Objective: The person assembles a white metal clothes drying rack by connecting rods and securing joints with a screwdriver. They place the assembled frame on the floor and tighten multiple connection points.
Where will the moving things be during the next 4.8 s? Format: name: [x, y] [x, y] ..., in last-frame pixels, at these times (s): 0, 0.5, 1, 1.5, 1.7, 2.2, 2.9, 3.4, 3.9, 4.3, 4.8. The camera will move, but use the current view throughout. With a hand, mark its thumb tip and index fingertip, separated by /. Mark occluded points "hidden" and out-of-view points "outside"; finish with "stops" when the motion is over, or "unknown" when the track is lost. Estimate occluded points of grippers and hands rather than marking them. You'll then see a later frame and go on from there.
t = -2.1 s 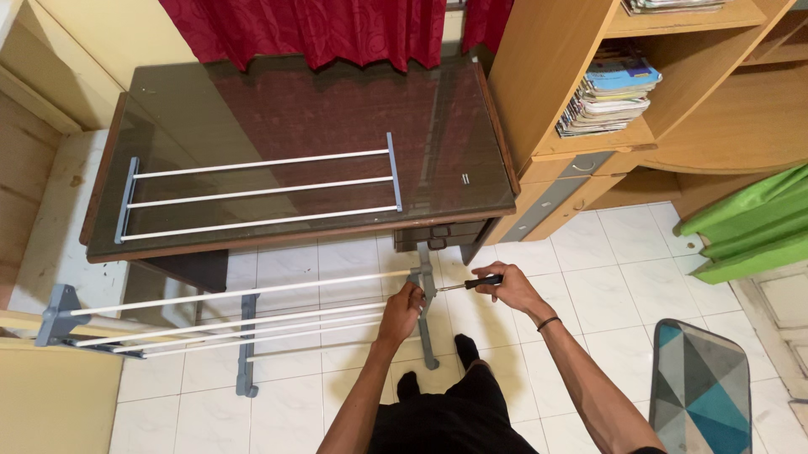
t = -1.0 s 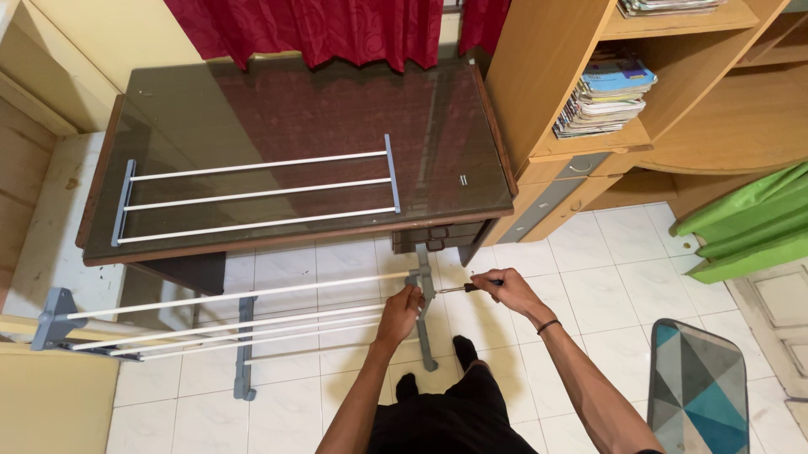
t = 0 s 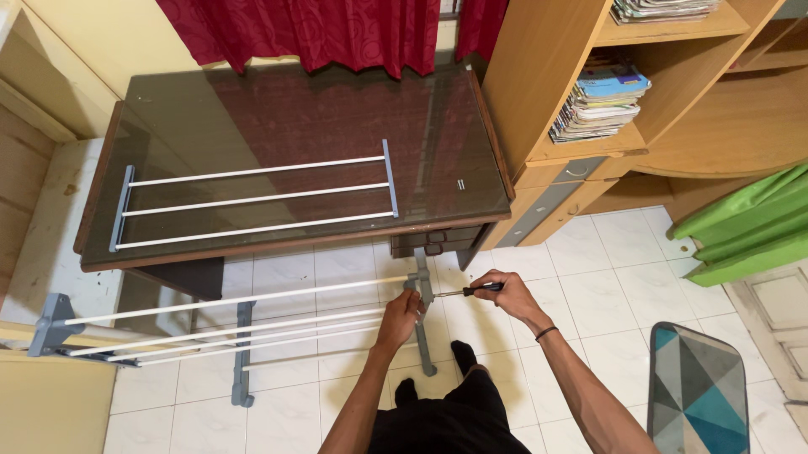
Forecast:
black-handled screwdriver: [468, 291] [468, 290] [468, 290] [470, 292] [475, 287] [485, 273] [499, 221] [491, 215] [484, 219] [448, 213] [343, 274]
white drying rack with grey joints and feet: [242, 328] [242, 327] [242, 328] [243, 327] [245, 323] [271, 320] stops
tiny silver nut: hidden hidden hidden hidden [413, 301] [447, 255] [434, 195] [434, 191] stops
left hand: [416, 292]/[421, 305] [416, 292]/[419, 305] [416, 293]/[419, 310] [412, 296]/[418, 299] [412, 291]/[413, 290] [449, 261]/[451, 255] [441, 200]/[442, 201] [440, 194]/[441, 194] [434, 192]/[443, 192] [448, 212]/[443, 209] [346, 285]/[344, 272]
right hand: [476, 295]/[472, 290] [475, 289]/[470, 283] [475, 290]/[470, 280] [476, 291]/[470, 284] [483, 287]/[475, 281] [497, 272]/[486, 278] [506, 222]/[501, 229] [495, 214]/[491, 220] [485, 215]/[482, 223] [454, 212]/[448, 213] [380, 292]/[376, 283]

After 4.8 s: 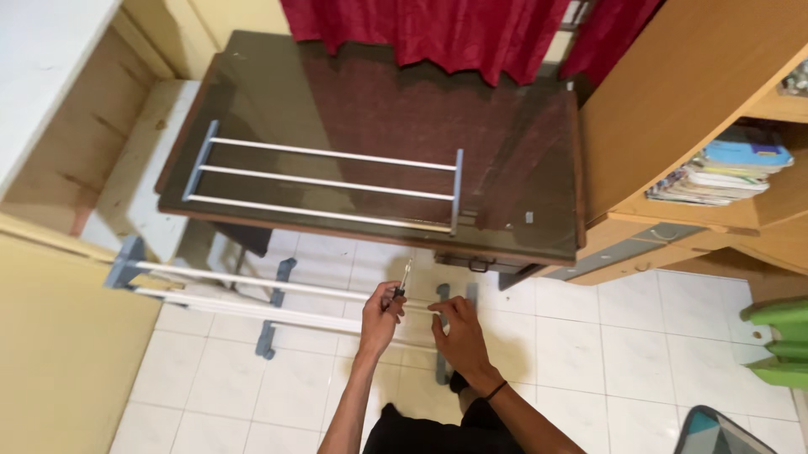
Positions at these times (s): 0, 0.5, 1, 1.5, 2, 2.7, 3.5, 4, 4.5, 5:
black-handled screwdriver: [400, 288] [324, 356] [272, 342] [193, 308] [110, 292] [119, 299] [85, 296] [91, 294] stops
white drying rack with grey joints and feet: [297, 309] [333, 304] [337, 303] [361, 302] [373, 293] [369, 307] [365, 309] stops
left hand: [401, 299]/[401, 285] [327, 363]/[327, 351] [273, 350]/[272, 337] [198, 312]/[190, 303] [114, 290]/[102, 279] [122, 297]/[132, 286] [95, 302]/[110, 294] [98, 300]/[115, 293] [104, 299]/[114, 294] [100, 295]/[119, 289]
right hand: [435, 319]/[432, 309] [362, 338]/[359, 327] [323, 325]/[321, 316] [237, 298]/[236, 287] [242, 289]/[219, 277] [251, 306]/[240, 298] [162, 295]/[171, 293] [156, 296]/[169, 294] stops

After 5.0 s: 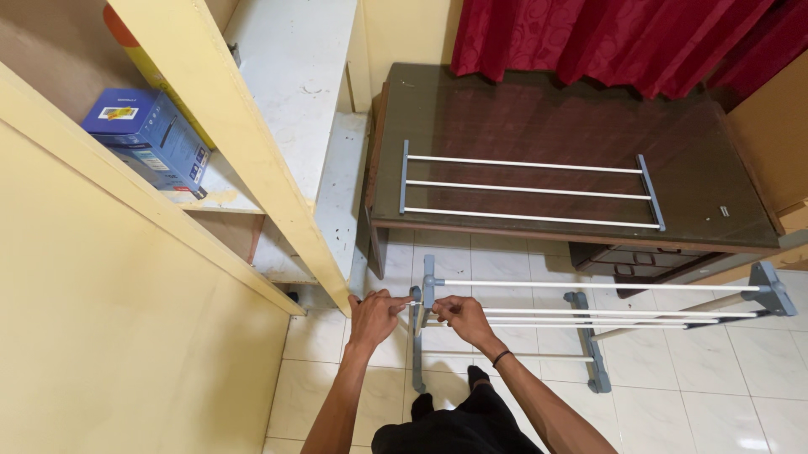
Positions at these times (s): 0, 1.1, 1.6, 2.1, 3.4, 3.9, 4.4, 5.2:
left hand: [396, 307]/[411, 301] [387, 318]/[416, 300] [401, 312]/[420, 301] [405, 306]/[416, 302] [388, 305]/[386, 296] [386, 303]/[390, 304] [397, 311]/[392, 307] [395, 309]/[397, 312]

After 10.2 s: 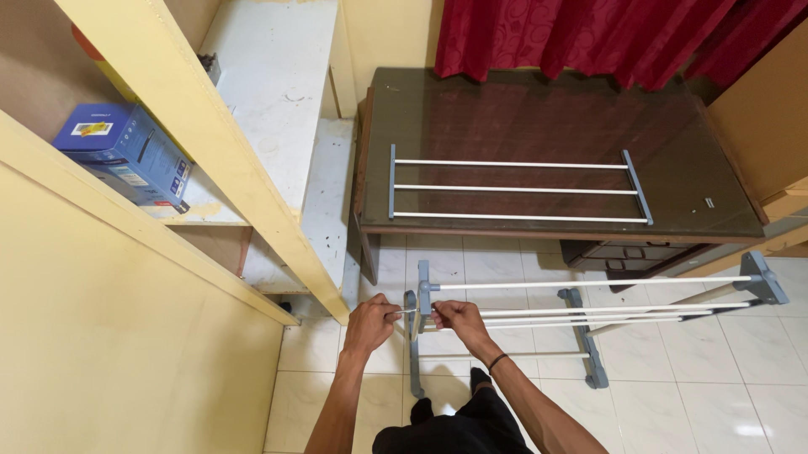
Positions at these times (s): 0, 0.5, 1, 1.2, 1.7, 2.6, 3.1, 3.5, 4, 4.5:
black-handled screwdriver: [391, 313] [391, 315] [391, 312] [394, 316] [399, 332] [408, 331] [446, 354] [536, 343] [637, 337] [712, 321]
left hand: [396, 314]/[400, 312] [396, 314]/[400, 312] [393, 318]/[393, 314] [408, 309]/[410, 308] [415, 311]/[419, 308] [416, 309]/[424, 306] [464, 343]/[461, 338] [562, 343]/[556, 333] [669, 340]/[664, 341] [741, 311]/[741, 317]
right hand: [439, 304]/[432, 308] [437, 308]/[432, 309] [436, 315]/[433, 307] [436, 313]/[431, 309] [434, 313]/[430, 310] [442, 322]/[438, 315] [497, 338]/[491, 329] [570, 335]/[562, 338] [687, 347]/[679, 339] [762, 320]/[757, 312]

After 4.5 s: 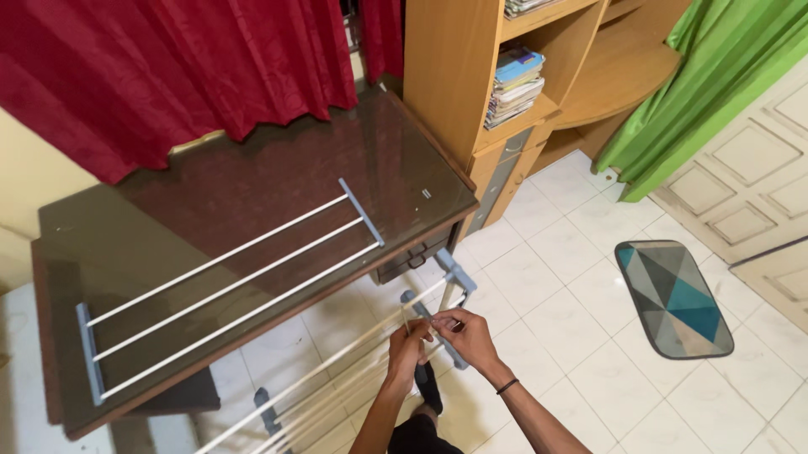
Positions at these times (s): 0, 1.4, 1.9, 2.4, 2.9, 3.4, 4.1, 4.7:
black-handled screwdriver: [412, 343] [391, 224] [387, 212] stops
white drying rack with grey joints and feet: [328, 391] [328, 391] [328, 391] [328, 391] [328, 391] [300, 398] [306, 417] [307, 422]
left hand: [424, 323]/[430, 325] [393, 224]/[386, 222] [393, 214]/[382, 212] [399, 226]/[391, 220] [435, 271]/[431, 263] [453, 297]/[451, 289] stops
right hand: [437, 326]/[434, 318] [420, 221]/[419, 221] [411, 211]/[409, 210] [438, 245]/[432, 241] [467, 286]/[456, 283] [467, 290]/[453, 293] [468, 285]/[454, 304] [470, 282]/[462, 310]

